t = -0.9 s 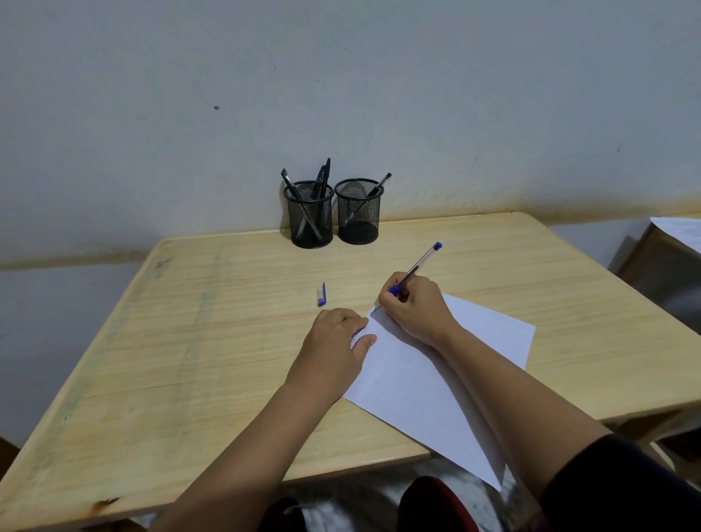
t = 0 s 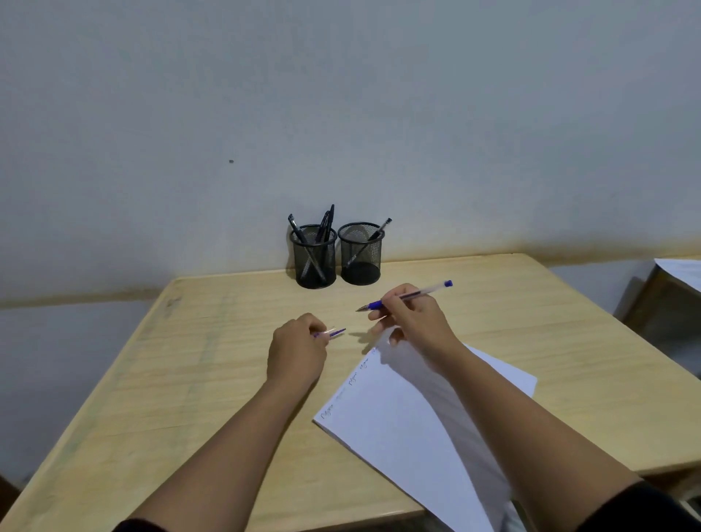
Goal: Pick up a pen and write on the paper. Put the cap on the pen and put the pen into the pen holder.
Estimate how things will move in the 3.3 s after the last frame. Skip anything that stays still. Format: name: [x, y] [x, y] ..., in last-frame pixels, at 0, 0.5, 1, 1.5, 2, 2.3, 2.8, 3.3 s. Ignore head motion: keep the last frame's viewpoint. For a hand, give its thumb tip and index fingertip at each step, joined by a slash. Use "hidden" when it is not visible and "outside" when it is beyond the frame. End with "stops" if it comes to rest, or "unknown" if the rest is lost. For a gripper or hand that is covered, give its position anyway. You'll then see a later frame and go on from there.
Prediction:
blue ballpoint pen with clear barrel: [406, 296] [395, 288] [386, 277] [340, 297] [410, 215] [416, 174] [381, 207] [364, 241]
blue and clear pen cap: [331, 332] [345, 308] [356, 307] [303, 278] [441, 175] [446, 143] [400, 180] [375, 217]
left hand: [324, 329]/[324, 327] [332, 313]/[339, 309] [344, 309]/[349, 306] [320, 270]/[329, 258] [361, 248]/[345, 245] [370, 231]/[343, 212] [365, 242]/[342, 246] [367, 238]/[341, 232]
right hand: [384, 298]/[381, 305] [370, 292]/[371, 299] [364, 286]/[359, 292] [342, 312]/[350, 313] [418, 188]/[425, 194] [430, 149]/[428, 153] [388, 184]/[390, 193] [375, 209]/[384, 207]

